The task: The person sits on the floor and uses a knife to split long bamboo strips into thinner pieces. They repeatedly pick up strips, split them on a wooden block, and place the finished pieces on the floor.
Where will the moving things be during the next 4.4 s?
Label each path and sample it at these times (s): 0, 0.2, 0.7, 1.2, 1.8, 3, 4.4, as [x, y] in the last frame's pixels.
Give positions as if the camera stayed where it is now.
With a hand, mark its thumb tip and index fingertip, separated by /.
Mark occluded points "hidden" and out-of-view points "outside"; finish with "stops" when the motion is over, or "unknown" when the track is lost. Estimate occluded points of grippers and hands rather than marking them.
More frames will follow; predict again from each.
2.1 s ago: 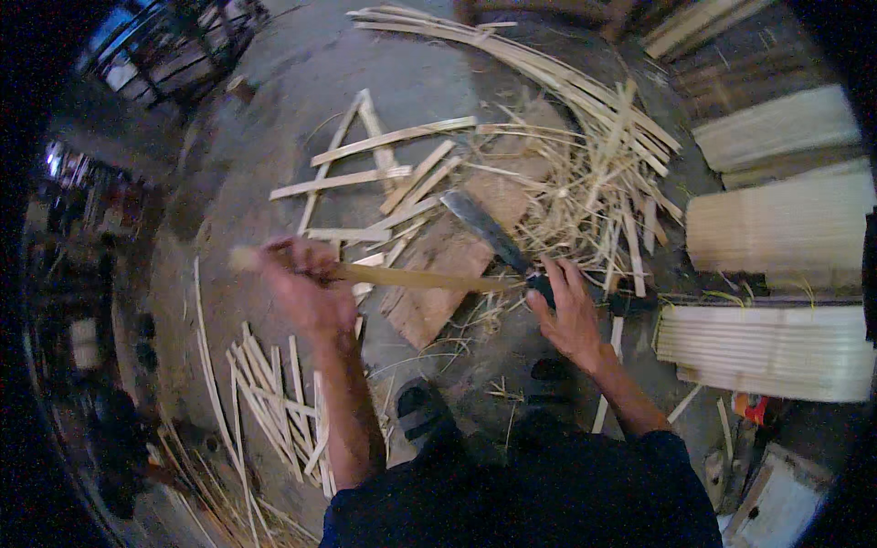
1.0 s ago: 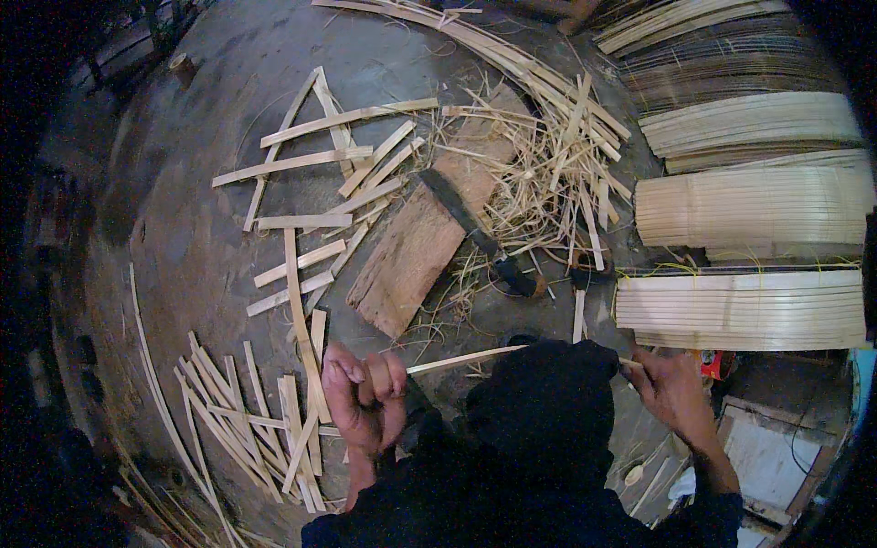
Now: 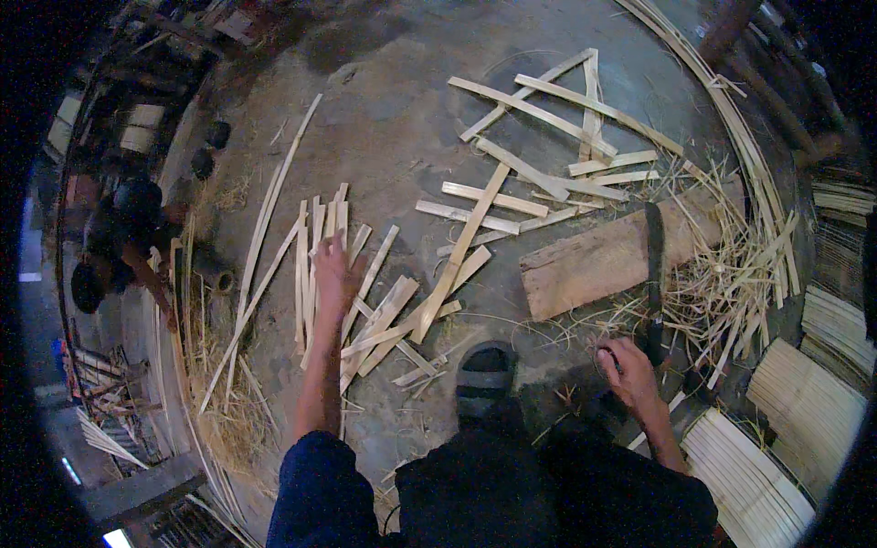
long knife with black handle: [655, 281] [655, 281] [657, 281] [659, 279] [663, 203] [612, 229] [574, 207]
flat bamboo strip: [394, 304] [338, 291] stops
flat bamboo strip: [462, 249] [473, 232] [434, 235] [399, 133] [443, 155] [577, 275] [570, 266]
left hand: [371, 245]/[357, 232] [460, 265]/[452, 241] [451, 260]/[452, 246] [447, 156]/[444, 139] [457, 170]/[469, 155] [566, 254]/[569, 265] [556, 239]/[555, 254]
right hand: [608, 355]/[609, 344] [622, 362]/[622, 354] [649, 347]/[664, 330] [644, 342]/[663, 324] [649, 343]/[676, 276] [654, 326]/[610, 379] [621, 351]/[610, 263]

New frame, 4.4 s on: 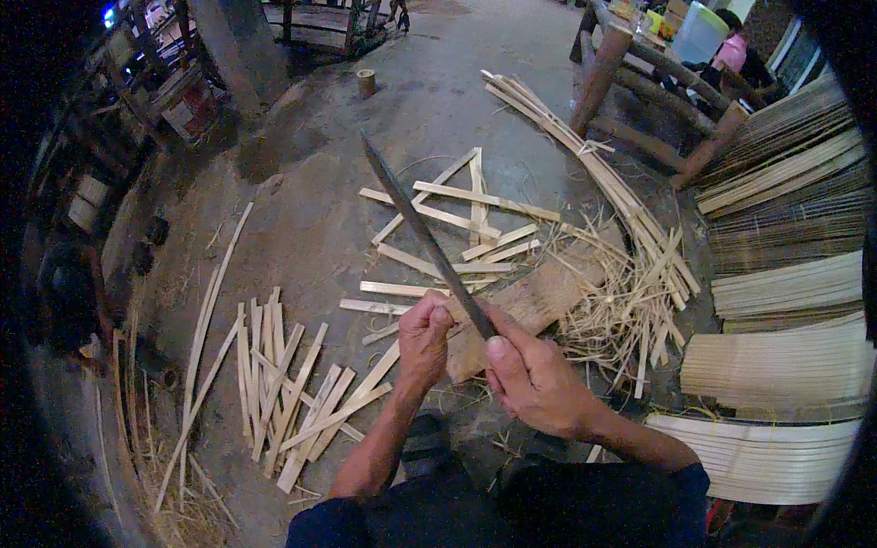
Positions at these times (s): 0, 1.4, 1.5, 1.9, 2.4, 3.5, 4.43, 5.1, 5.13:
long knife with black handle: [445, 267] [536, 254] [542, 261] [566, 279] [577, 265] [555, 228] [550, 285] [466, 295] [466, 292]
flat bamboo strip: [456, 310] [584, 269] [583, 261] [689, 240] [717, 244] [642, 218] [667, 241] [591, 295] [588, 296]
thin split bamboo slat: hidden [563, 240] [558, 219] [585, 207] [596, 213] [596, 173] [606, 220] hidden hidden
left hand: [447, 300]/[452, 314] [428, 244]/[436, 218] [545, 241]/[538, 204] [642, 227]/[629, 215] [663, 214]/[644, 226] [577, 171]/[562, 143] [631, 239]/[618, 247] [507, 240]/[493, 247] [509, 245]/[486, 252]
right hand: [497, 346]/[480, 299] [589, 302]/[571, 285] [594, 295]/[575, 280] [602, 312]/[602, 284] [622, 308]/[626, 284] [611, 319]/[603, 306] [586, 322]/[585, 314] [518, 360]/[519, 345] [518, 361]/[517, 347]

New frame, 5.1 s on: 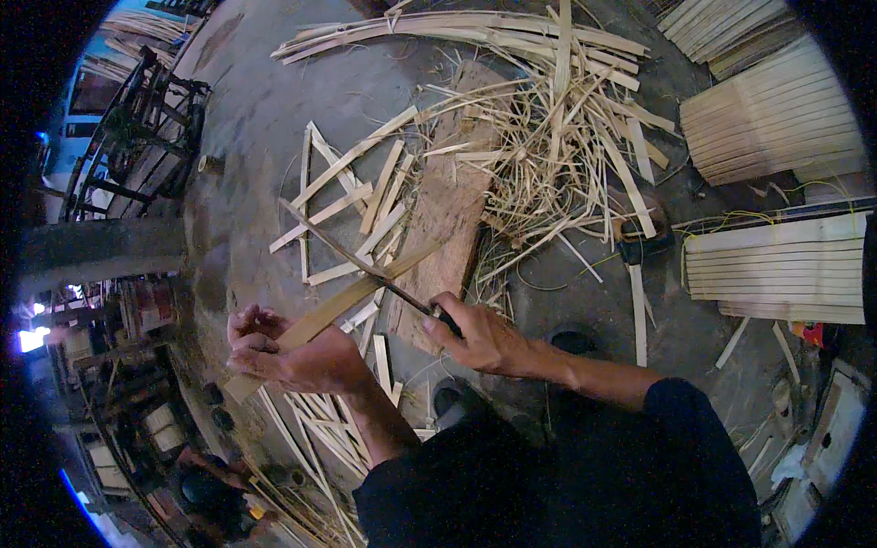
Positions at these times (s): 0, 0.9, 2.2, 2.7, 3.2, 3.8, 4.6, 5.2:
long knife with black handle: [374, 274] [414, 264] [489, 242] [492, 241] [492, 241] [492, 241] [492, 241] [517, 232]
flat bamboo strip: [336, 308] [349, 302] [371, 322] [382, 357] [345, 420] [350, 401] stops
thin split bamboo slat: hidden hidden [484, 147] [484, 147] [506, 122] [347, 276] [410, 172] [563, 54]
left hand: [243, 332]/[258, 329] [287, 314]/[270, 324] [297, 333]/[306, 324] [309, 351]/[301, 337] [296, 395]/[286, 389] [314, 287]/[335, 274] [335, 302]/[343, 293] [342, 201]/[334, 196]
right hand: [429, 334]/[431, 309] [444, 299]/[451, 284] [493, 288]/[499, 255] [457, 381]/[475, 381] [458, 175]/[471, 165] [442, 322]/[429, 297] [480, 250]/[488, 260] [547, 272]/[550, 237]

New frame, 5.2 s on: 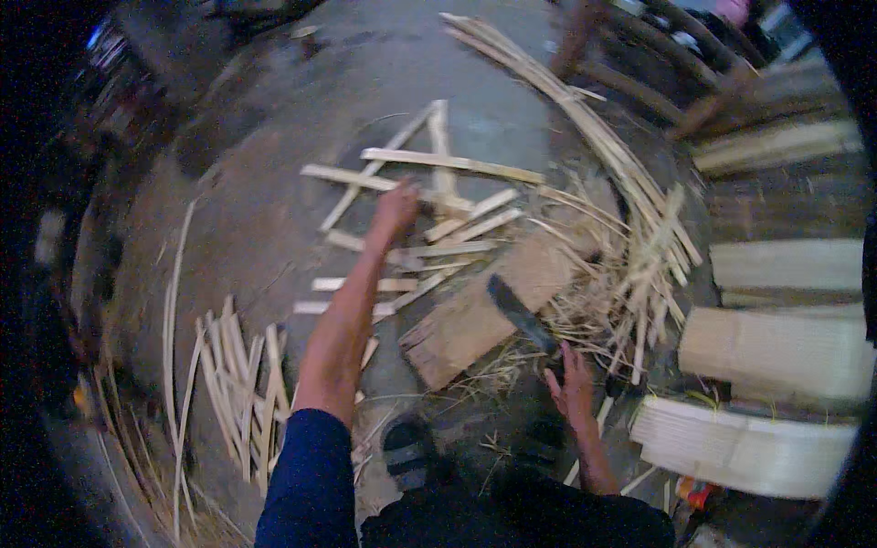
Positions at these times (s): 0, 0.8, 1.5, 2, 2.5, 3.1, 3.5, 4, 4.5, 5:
long knife with black handle: [532, 326] [528, 322] [410, 329] [421, 316] [493, 298] [410, 327] [454, 321] [512, 314] [417, 337] [412, 345]
flat bamboo strip: [388, 185] [420, 229] [491, 331] [503, 331] [507, 333] [476, 322] [461, 313] [433, 263] [431, 375] [423, 382]
left hand: [416, 193]/[408, 181] [425, 217]/[400, 187] [376, 361]/[409, 347] [403, 358]/[419, 340] [411, 343]/[435, 342] [369, 344]/[387, 326] [314, 363]/[363, 301] [458, 272]/[450, 249] [440, 374]/[442, 359] [424, 386]/[439, 374]
right hand: [550, 372]/[567, 347] [528, 382]/[542, 365] [478, 409]/[483, 376] [489, 387]/[494, 366] [518, 353]/[522, 347] [481, 408]/[489, 383] [500, 383]/[509, 367] [530, 362]/[537, 352] [489, 367]/[498, 342] [490, 370]/[504, 354]

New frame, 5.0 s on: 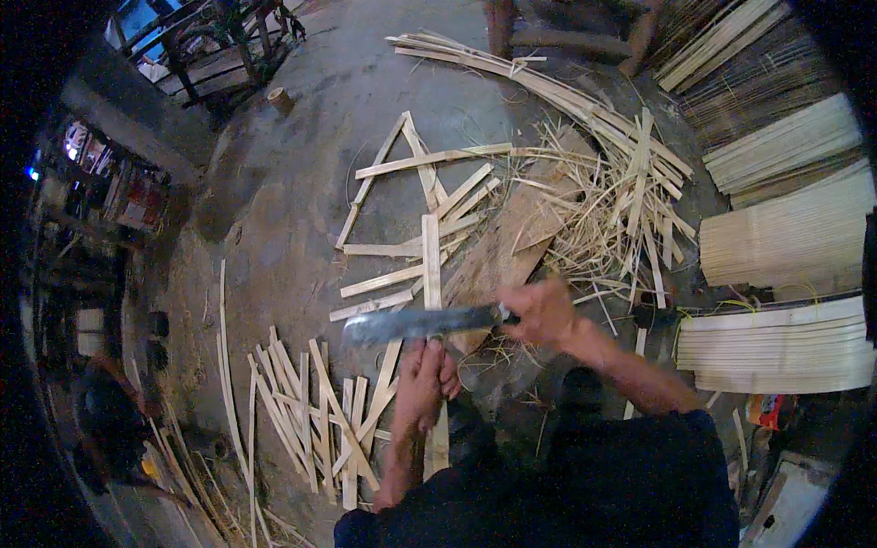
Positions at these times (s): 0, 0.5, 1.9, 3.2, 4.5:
long knife with black handle: [432, 322] [486, 225] [529, 266] [444, 281] [507, 273]
flat bamboo strip: [434, 340] [406, 325] hidden hidden hidden
flat bamboo strip: [367, 178] [367, 178] [368, 176] [507, 244] [501, 243]
left hand: [437, 344]/[451, 333] [416, 315]/[418, 296] [344, 244]/[337, 239] [344, 247]/[365, 260] [351, 229]/[372, 243]
right hand: [503, 323]/[511, 304] [531, 272]/[539, 256] [551, 314]/[561, 311] [496, 333]/[502, 319] [538, 313]/[541, 307]

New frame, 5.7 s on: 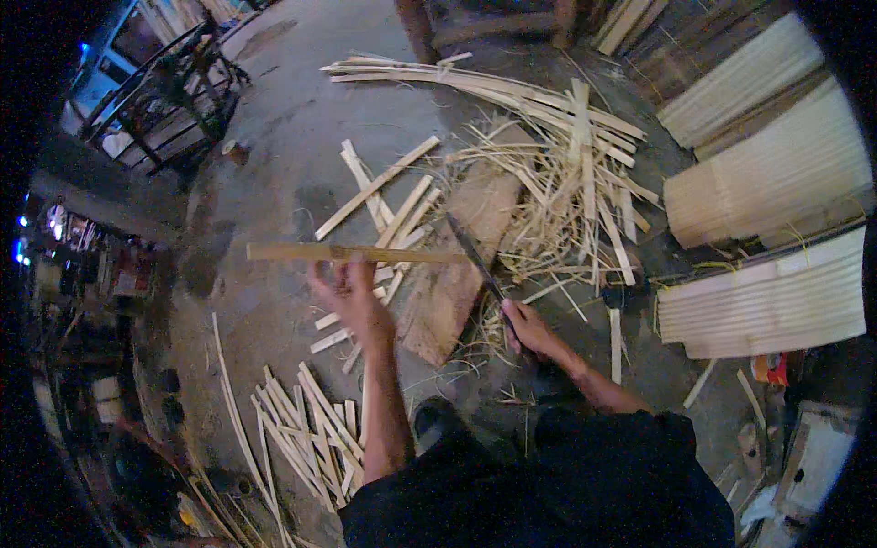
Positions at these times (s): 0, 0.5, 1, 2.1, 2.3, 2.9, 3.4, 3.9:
long knife with black handle: [486, 277] [506, 269] [504, 267] [456, 284] [467, 272] [392, 308] [369, 305] [366, 305]
flat bamboo strip: [356, 255] [311, 250] [356, 252] [392, 288] [397, 289] [379, 294] [373, 277] [370, 273]
left hand: [355, 260]/[326, 251] [303, 255]/[263, 263] [388, 254]/[393, 252] [270, 312]/[312, 318] [274, 320]/[318, 322] [269, 315]/[297, 312] [250, 304]/[287, 313] [257, 300]/[289, 295]
right hand: [504, 306]/[499, 315] [523, 298]/[518, 314] [522, 299]/[519, 309] [471, 314]/[474, 294] [476, 320]/[486, 309] [463, 337]/[472, 328] [439, 351]/[443, 325] [436, 341]/[446, 325]

